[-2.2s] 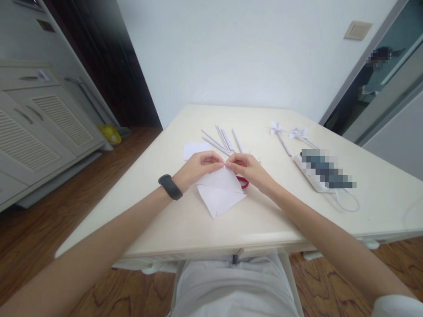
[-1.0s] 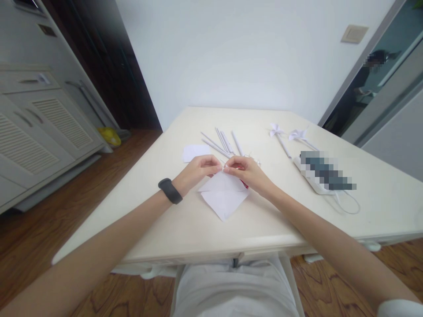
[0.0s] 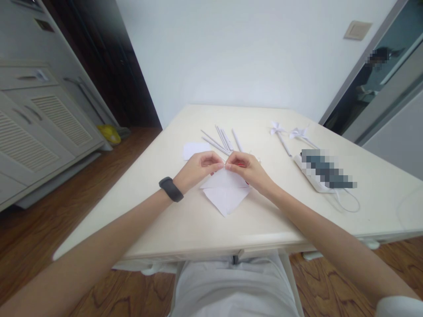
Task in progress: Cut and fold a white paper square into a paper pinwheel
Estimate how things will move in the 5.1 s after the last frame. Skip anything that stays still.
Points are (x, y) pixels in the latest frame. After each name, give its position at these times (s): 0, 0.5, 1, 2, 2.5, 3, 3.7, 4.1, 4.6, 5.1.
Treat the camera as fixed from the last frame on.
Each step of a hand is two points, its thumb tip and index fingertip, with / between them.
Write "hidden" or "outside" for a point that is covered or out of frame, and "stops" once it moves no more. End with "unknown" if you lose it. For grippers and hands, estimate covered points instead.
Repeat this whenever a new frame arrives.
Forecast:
white paper square: (225, 189) (225, 191) (226, 189) (227, 188) (227, 188) (232, 190) (234, 193) (235, 193) (234, 193) (227, 197)
left hand: (226, 165)/(223, 169) (226, 165)/(223, 169) (225, 165)/(227, 168) (225, 163)/(231, 166) (224, 167)/(229, 167) (225, 169)/(222, 172) (226, 172)/(222, 174) stops
right hand: (226, 165)/(229, 169) (228, 164)/(228, 169) (228, 164)/(228, 167) (229, 163)/(227, 164) (227, 164)/(226, 165) (225, 168)/(226, 165) (225, 171)/(225, 166) (224, 171)/(225, 166) (230, 167)/(228, 163) (234, 163)/(231, 160)

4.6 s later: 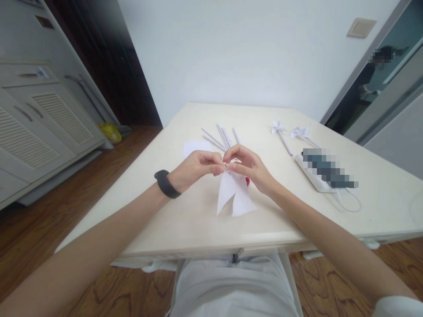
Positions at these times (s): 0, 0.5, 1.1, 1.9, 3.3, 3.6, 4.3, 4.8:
white paper square: (234, 191) (226, 196) (229, 195) (229, 189) (233, 190) (232, 190) (231, 192) (231, 195)

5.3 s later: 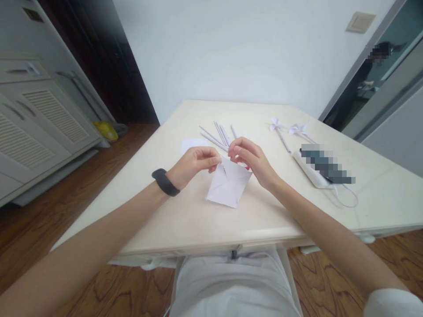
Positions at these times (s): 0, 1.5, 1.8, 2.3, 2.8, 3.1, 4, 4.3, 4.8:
white paper square: (229, 183) (223, 164) (221, 164) (224, 164) (226, 163) (224, 164) (218, 182) stops
left hand: (223, 160)/(218, 166) (209, 145)/(210, 149) (207, 140)/(212, 145) (209, 145)/(212, 147) (211, 145)/(213, 149) (211, 146)/(211, 148) (221, 156)/(225, 155) (223, 158)/(223, 156) (223, 158)/(221, 158)
right hand: (235, 149)/(232, 153) (232, 155)/(233, 154) (232, 155)/(233, 155) (234, 155)/(235, 155) (236, 154)/(236, 155) (235, 149)/(236, 155) (227, 157)/(229, 159) stops

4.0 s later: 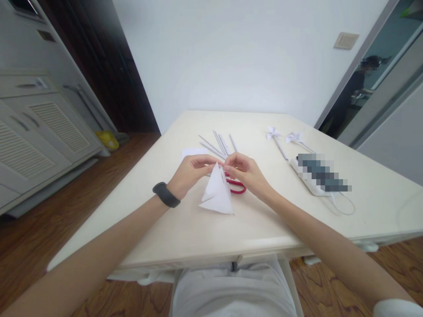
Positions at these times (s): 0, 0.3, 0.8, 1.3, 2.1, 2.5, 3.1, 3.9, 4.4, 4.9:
white paper square: (217, 192) (220, 193) (217, 192) (212, 189) (209, 182) (207, 177) (207, 178) (211, 181) stops
red-handled scissors: (233, 183) (233, 183) (233, 183) (230, 182) (230, 165) (231, 161) (229, 163) stops
left hand: (220, 166)/(223, 165) (222, 168)/(222, 166) (222, 169)/(220, 168) (218, 164)/(216, 165) (212, 158)/(212, 158) (209, 154)/(208, 153) (210, 156)/(210, 155) stops
right hand: (225, 168)/(227, 169) (224, 168)/(227, 170) (224, 168)/(227, 170) (230, 182)/(228, 178) (230, 167)/(234, 168) (228, 168)/(235, 161) (227, 170)/(234, 164) (225, 171)/(232, 163) stops

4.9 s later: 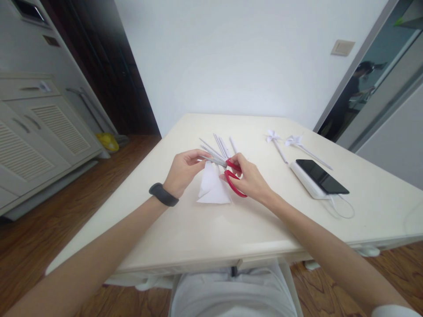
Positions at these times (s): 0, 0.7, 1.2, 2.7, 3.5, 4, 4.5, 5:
left hand: (211, 162)/(212, 160) (213, 162)/(213, 161) (214, 162)/(214, 161) (214, 163)/(215, 162) (215, 163)/(214, 163) (217, 166)/(217, 166) (219, 166)/(217, 165) (216, 162)/(214, 163)

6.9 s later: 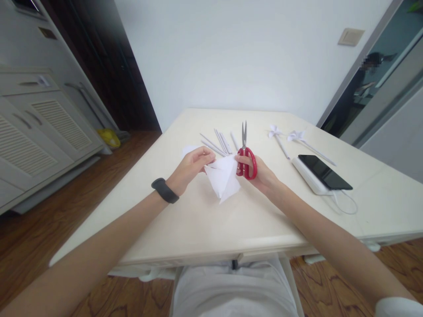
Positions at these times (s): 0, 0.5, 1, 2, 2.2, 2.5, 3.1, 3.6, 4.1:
white paper square: (223, 177) (224, 173) (217, 175) (212, 181) (213, 182) (212, 183) (210, 177) stops
red-handled scissors: (245, 155) (246, 154) (241, 156) (232, 160) (233, 159) (234, 159) (229, 164) stops
left hand: (216, 155)/(216, 161) (216, 157)/(216, 152) (215, 154)/(214, 154) (222, 166)/(224, 168) (223, 166)/(224, 168) (224, 166)/(224, 169) (217, 159)/(217, 159) stops
right hand: (236, 158)/(237, 159) (237, 157)/(239, 159) (232, 161)/(235, 162) (225, 168)/(233, 160) (225, 167)/(234, 160) (226, 167)/(235, 159) (226, 172)/(232, 165) (228, 171)/(233, 164) (231, 172)/(234, 165)

